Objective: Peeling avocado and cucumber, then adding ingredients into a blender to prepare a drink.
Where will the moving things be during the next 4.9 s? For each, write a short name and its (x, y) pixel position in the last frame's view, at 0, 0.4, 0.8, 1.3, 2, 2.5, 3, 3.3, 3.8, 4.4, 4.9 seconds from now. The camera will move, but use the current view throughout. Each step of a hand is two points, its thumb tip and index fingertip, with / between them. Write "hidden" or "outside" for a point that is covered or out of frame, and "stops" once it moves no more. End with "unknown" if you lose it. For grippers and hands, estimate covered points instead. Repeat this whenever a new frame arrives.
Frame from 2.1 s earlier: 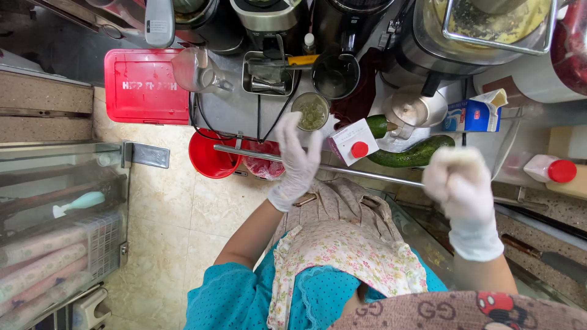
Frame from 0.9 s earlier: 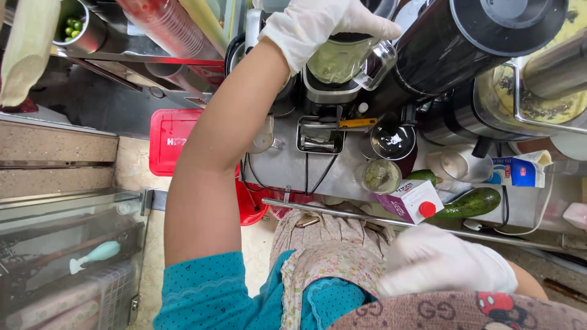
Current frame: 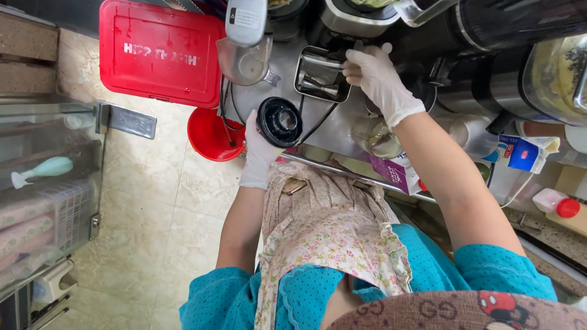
black round blender lid: (280, 122) (281, 106) (275, 107) stops
yellow-handled knife: (327, 62) (327, 62) (327, 62) (375, 51) hidden hidden hidden hidden hidden hidden hidden
cut avocado with exposed pit: hidden hidden hidden hidden hidden hidden (429, 148) (421, 144) (456, 154) (372, 157) (348, 156)
metal scoop: (319, 73) (319, 73) hidden hidden (334, 74) (328, 69) stops
steel jigger: (319, 87) (319, 87) hidden hidden (334, 99) (319, 85) stops
left hand: (255, 111)/(278, 103) (292, 118)/(280, 99) (333, 85)/(336, 79) (329, 89)/(331, 85) (325, 90)/(330, 80) (371, 132)/(382, 110) (411, 153)/(430, 134) (404, 159)/(416, 141) (417, 179)/(420, 147) (352, 164)/(367, 141) (337, 158)/(344, 143)
right hand: (349, 53)/(351, 56) (354, 84)/(360, 79) (359, 105)/(367, 101) (371, 69)/(370, 71) (355, 75)/(358, 60) (495, 145)/(482, 130) (433, 145)/(417, 154) (424, 137)/(411, 144) (467, 149)/(440, 155) (409, 87)/(410, 79) (410, 81)/(422, 78)

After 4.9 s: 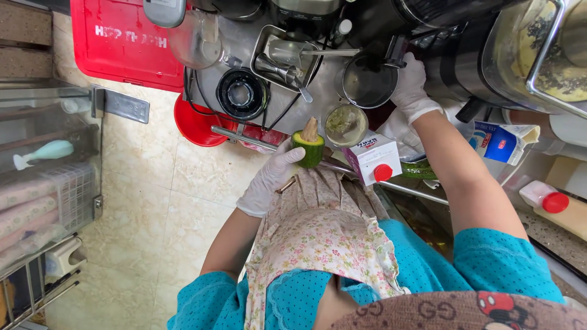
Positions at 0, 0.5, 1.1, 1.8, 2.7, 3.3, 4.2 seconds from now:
yellow-handled knife: hidden hidden (463, 170) (307, 144) (278, 166) (266, 153) (240, 160)
cut avocado with exposed pit: (308, 147) (268, 135) (218, 129) (290, 175) (269, 178) (229, 177) (240, 151)
left hand: (301, 149)/(312, 132) (266, 143)/(262, 116) (216, 145)/(199, 110) (274, 170)/(300, 153) (285, 191)/(268, 163) (213, 178)/(231, 162) (218, 140)/(237, 136)
right hand: (382, 64)/(395, 61) (389, 73)/(390, 60) (448, 177)/(449, 174) (322, 176)/(316, 149) (288, 173)/(280, 163) (274, 157)/(268, 155) (252, 173)/(245, 150)

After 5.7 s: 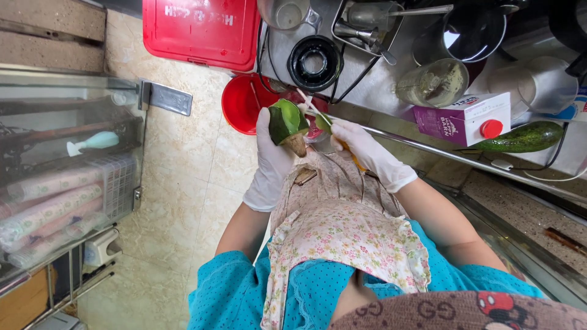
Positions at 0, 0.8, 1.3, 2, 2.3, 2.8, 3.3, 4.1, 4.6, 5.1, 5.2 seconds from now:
yellow-handled knife: (326, 121) (293, 144) (309, 133) (311, 117) (313, 122) (305, 139) (281, 138) (302, 140) (299, 135) stops
cut avocado with exposed pit: (288, 125) (281, 128) (286, 129) (294, 132) (291, 134) (271, 146) (284, 145) (281, 140) (284, 143) (276, 148) (273, 149)
left hand: (259, 113)/(289, 107) (257, 126)/(273, 117) (262, 118)/(279, 111) (269, 121)/(285, 114) (267, 123)/(284, 115) (243, 136)/(267, 131) (268, 137)/(274, 130) (255, 128)/(282, 123) (260, 130)/(280, 125) (246, 136)/(272, 131) (243, 137)/(268, 130)
right hand: (334, 125)/(322, 120) (302, 156)/(296, 123) (315, 141)/(302, 125) (326, 132)/(314, 120) (323, 129)/(312, 121) (305, 137)/(304, 142) (295, 151)/(286, 127) (307, 143)/(296, 129) (312, 145)/(301, 132) (308, 138)/(301, 134) (306, 139)/(299, 133)

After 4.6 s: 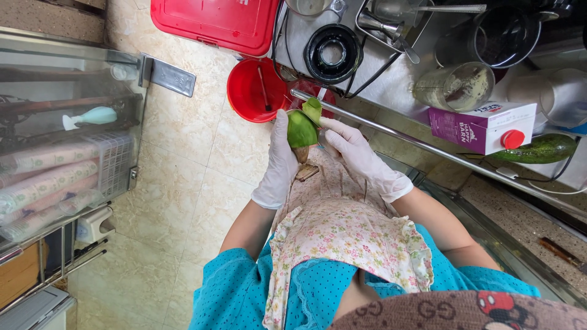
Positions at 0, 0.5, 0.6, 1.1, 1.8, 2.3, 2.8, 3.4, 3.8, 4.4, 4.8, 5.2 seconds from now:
yellow-handled knife: (314, 124) (310, 120) (311, 124) (297, 133) (321, 115) (306, 127) (300, 133) (321, 124) (311, 121) (298, 136) (297, 134) (302, 128)
cut avocado with exposed pit: (301, 130) (291, 135) (288, 136) (290, 134) (298, 132) (288, 140) (294, 135) (301, 138) (286, 133) (289, 131) stops
left hand: (278, 114)/(297, 112) (262, 119)/(288, 117) (259, 120)/(283, 115) (267, 120)/(279, 114) (276, 116)/(297, 115) (281, 135)/(291, 122) (312, 146)/(292, 119) (308, 150)/(302, 120) (271, 118)/(284, 113) (268, 118)/(286, 117) (270, 118)/(280, 115) (271, 116)/(278, 111)
right hand: (329, 135)/(318, 120) (322, 128)/(314, 123) (320, 129)/(313, 121) (310, 149)/(303, 121) (333, 128)/(322, 114) (314, 130)/(305, 125) (311, 143)/(303, 115) (327, 128)/(315, 117) (321, 127)/(315, 132) (308, 149)/(303, 118) (308, 145)/(302, 117) (313, 139)/(303, 121)

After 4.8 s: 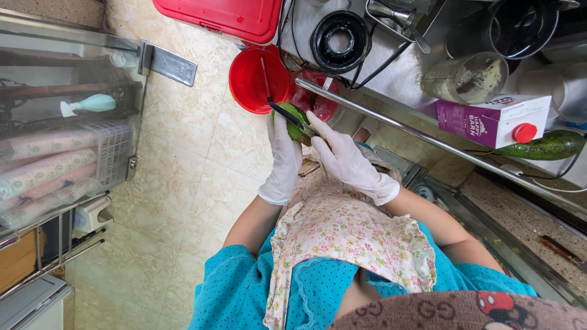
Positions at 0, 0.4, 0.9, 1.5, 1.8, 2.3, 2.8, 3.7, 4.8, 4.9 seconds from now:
yellow-handled knife: (305, 128) (310, 122) (329, 117) (364, 125) (356, 111) (345, 115) (330, 119) (327, 128) (330, 119) (330, 120)
cut avocado with exposed pit: (293, 122) (296, 124) (310, 121) (338, 113) (338, 116) (328, 115) (315, 125) (294, 139) (259, 152) (259, 150)
left hand: (277, 112)/(287, 109) (278, 110)/(285, 105) (294, 108)/(302, 102) (324, 95)/(337, 90) (324, 97)/(335, 90) (341, 120)/(330, 97) (328, 127)/(314, 104) (299, 141)/(294, 120) (254, 152)/(265, 138) (249, 148)/(262, 137)
right hand: (316, 140)/(310, 111) (321, 134)/(310, 115) (337, 127)/(324, 111) (367, 130)/(354, 111) (369, 128)/(357, 110) (357, 131)/(348, 112) (347, 134)/(338, 120) (336, 133)/(325, 128) (334, 122)/(325, 119) (331, 118)/(325, 116)

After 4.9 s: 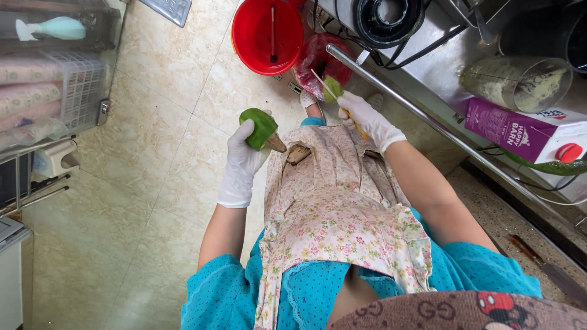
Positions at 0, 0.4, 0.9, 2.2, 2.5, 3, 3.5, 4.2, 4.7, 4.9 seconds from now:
yellow-handled knife: (338, 102) (324, 101) (354, 118) hidden hidden hidden hidden hidden hidden hidden
cut avocado with exposed pit: (260, 128) (284, 112) (326, 79) hidden hidden hidden hidden hidden hidden hidden
left hand: (249, 125)/(264, 113) (266, 111)/(286, 94) (344, 117)/(340, 42) unknown
right hand: (339, 99)/(333, 96) (338, 119)/(332, 94) (355, 136)/(361, 75) unknown

